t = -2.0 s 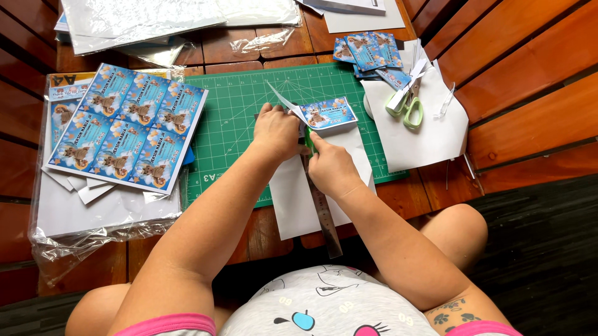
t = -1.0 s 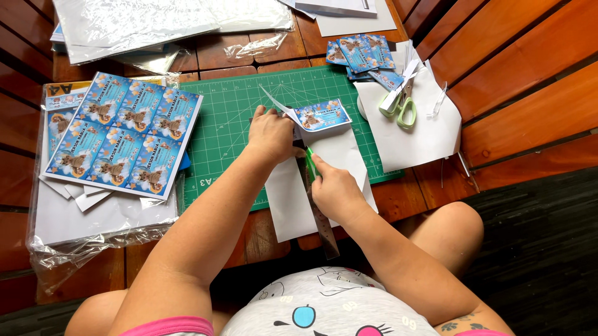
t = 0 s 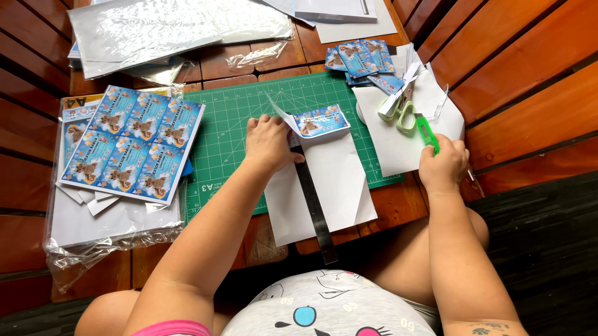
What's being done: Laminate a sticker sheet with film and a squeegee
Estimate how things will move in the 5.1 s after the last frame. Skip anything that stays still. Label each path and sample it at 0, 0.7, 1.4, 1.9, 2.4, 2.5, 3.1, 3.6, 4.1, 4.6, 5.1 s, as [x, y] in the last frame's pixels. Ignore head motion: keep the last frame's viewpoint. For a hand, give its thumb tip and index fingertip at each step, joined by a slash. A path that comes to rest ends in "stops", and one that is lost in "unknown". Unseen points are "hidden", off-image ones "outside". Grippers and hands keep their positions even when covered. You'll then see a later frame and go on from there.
green utility knife: [427, 134] [429, 147] [429, 147] [429, 147] [429, 147] [429, 147] [429, 147] [429, 147] [424, 143] [437, 141] [348, 154]
metal ruler: [310, 193] [308, 192] [309, 195] [307, 201] [251, 133] [244, 212] [234, 198] stops
left hand: [304, 162]/[289, 134] [301, 163]/[294, 123] [306, 160]/[302, 142] [306, 164]/[299, 145] [267, 165]/[262, 150] [256, 164]/[250, 141] [262, 165]/[255, 153] [274, 152]/[271, 140] [267, 151]/[272, 150] [270, 142]/[284, 150] [278, 142]/[290, 138]
right hand: [430, 149]/[435, 137] [307, 137]/[309, 123] [314, 135]/[302, 129] [315, 135]/[302, 128] [316, 135]/[302, 127] [316, 135]/[303, 128] [313, 141]/[303, 128] [339, 125]/[335, 115] [420, 148]/[430, 133] [434, 147]/[440, 132] [352, 158]/[346, 144]

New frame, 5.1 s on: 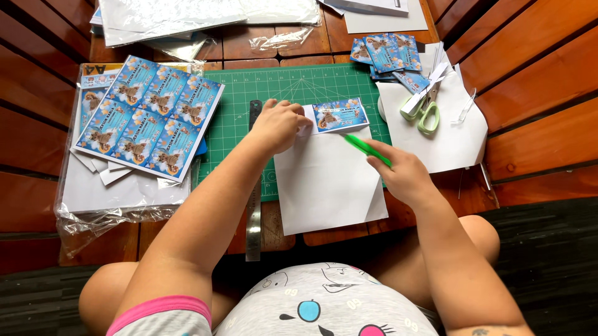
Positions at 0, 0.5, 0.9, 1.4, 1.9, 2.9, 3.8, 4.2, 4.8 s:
green utility knife: [369, 150] [304, 139] [298, 139] [297, 139] [293, 140] [321, 137] [344, 135] [352, 132] [321, 114]
left hand: [295, 131]/[308, 128] [282, 142]/[299, 130] [276, 144]/[298, 132] [279, 143]/[299, 132] [280, 143]/[299, 132] [277, 144]/[298, 133] [275, 143]/[297, 132] [281, 129]/[288, 123] [296, 176]/[270, 154]
right hand: [370, 155]/[366, 139] [311, 142]/[295, 136] [304, 142]/[287, 135] [306, 141]/[290, 135] [305, 141]/[289, 137] [336, 139]/[322, 135] [355, 139]/[340, 133] [354, 138]/[345, 121] [319, 130]/[323, 112]

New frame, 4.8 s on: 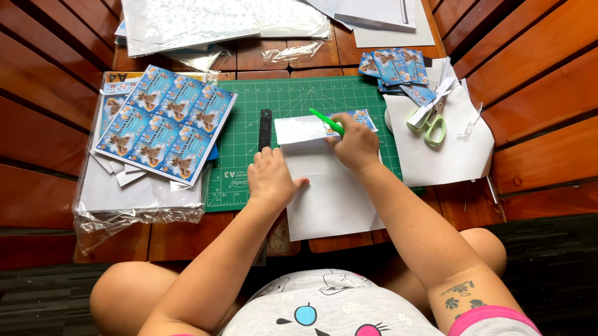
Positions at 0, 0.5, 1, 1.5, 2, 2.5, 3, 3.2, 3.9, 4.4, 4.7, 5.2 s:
green utility knife: [330, 123] [342, 127] [330, 133] [319, 144] [311, 148] [317, 143] [327, 133] [328, 133] [310, 220] [304, 238] [308, 219] [317, 221]
left hand: [304, 183]/[279, 161] [306, 183]/[274, 155] [293, 162]/[278, 149] [291, 145]/[278, 139] [284, 143]/[278, 135] [287, 144]/[279, 136] [284, 150]/[288, 139] [287, 143]/[298, 137] [304, 146]/[308, 139] [296, 145]/[312, 138] stops
right hand: [328, 139]/[332, 121] [334, 142]/[338, 144] [326, 152]/[325, 147] [326, 150]/[318, 144] [328, 156]/[318, 139] [327, 153]/[320, 136] [327, 155]/[325, 128] [329, 158]/[326, 135] [309, 230]/[307, 205] [315, 221]/[300, 211] [323, 217]/[314, 208] [330, 216]/[324, 215]

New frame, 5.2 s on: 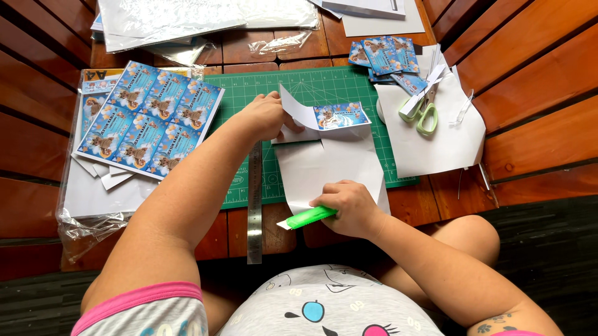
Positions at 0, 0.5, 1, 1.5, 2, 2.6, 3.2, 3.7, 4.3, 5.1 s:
green utility knife: [309, 217] [336, 195] [466, 118] [443, 137] stops
white backing paper sheet: [329, 173] [326, 178] [326, 178] [326, 178] [326, 180] [324, 180] [321, 179] stops
left hand: [289, 139]/[302, 130] [298, 139]/[305, 131] [308, 143]/[301, 129] [304, 137]/[304, 133] [306, 137]/[304, 133] [302, 142]/[298, 125] [298, 117]/[299, 104] [305, 126]/[300, 104] [312, 112]/[309, 96] [314, 89]/[322, 74]
right hand: [322, 211]/[316, 210] [327, 205]/[326, 187] [463, 127]/[473, 115] [364, 193]/[374, 169] [362, 199]/[380, 172] [359, 199]/[371, 178] [325, 184]/[324, 171] [301, 149]/[296, 145] [308, 147]/[302, 151] [295, 142]/[290, 130]

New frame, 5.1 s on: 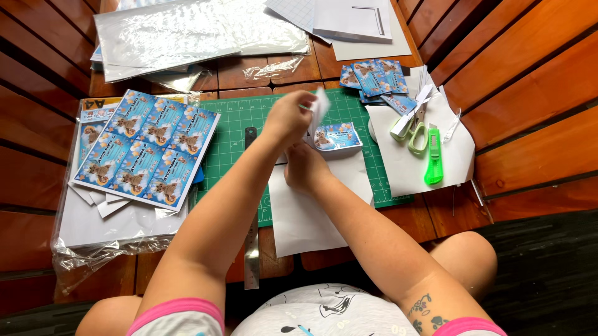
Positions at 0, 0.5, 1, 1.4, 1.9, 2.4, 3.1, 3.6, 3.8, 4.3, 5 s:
white backing paper sheet: [316, 203] [319, 201] [319, 196] [324, 197] [319, 198] [319, 198] [325, 200] [417, 285] [532, 154] [453, 57] [412, 81]
left hand: [308, 113]/[316, 99] [281, 149]/[282, 149] [276, 150]/[281, 150] [280, 144]/[287, 131] [300, 145]/[302, 143] [304, 149]/[299, 145] [309, 156]/[296, 138] [305, 155]/[298, 132] [304, 154]/[301, 139] [304, 155]/[296, 153] [306, 158]/[301, 151]
right hand: [291, 164]/[286, 153] [293, 167]/[286, 143] [288, 144]/[288, 128] [291, 150]/[291, 133] [308, 146]/[313, 141] [329, 183]/[336, 164] [368, 221]/[355, 219] [509, 327]/[492, 315] outside [452, 96]/[464, 83] [315, 143]/[311, 133]

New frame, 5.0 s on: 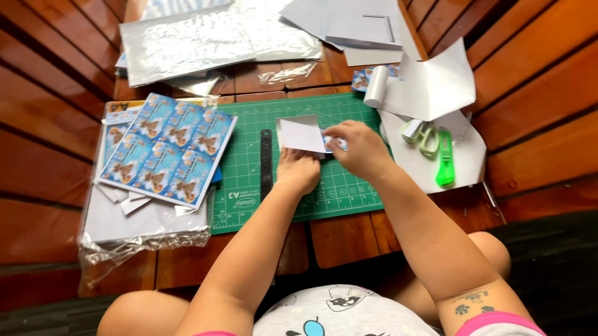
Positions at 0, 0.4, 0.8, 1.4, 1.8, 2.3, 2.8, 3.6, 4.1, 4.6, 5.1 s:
blue squeegee: [217, 175] [217, 175] [217, 175] [209, 176] [229, 166] [344, 135] [343, 137] [337, 138] [340, 139] [369, 137] [384, 130]
right hand: [329, 146]/[325, 136] [412, 119]/[412, 115] [265, 141]/[266, 141] [207, 179]/[218, 164] [245, 177]/[246, 173] [353, 146]/[359, 139] [340, 143]/[340, 137] [330, 143]/[332, 126] [334, 145]/[335, 129] [364, 142]/[366, 127] [383, 144]/[404, 98]

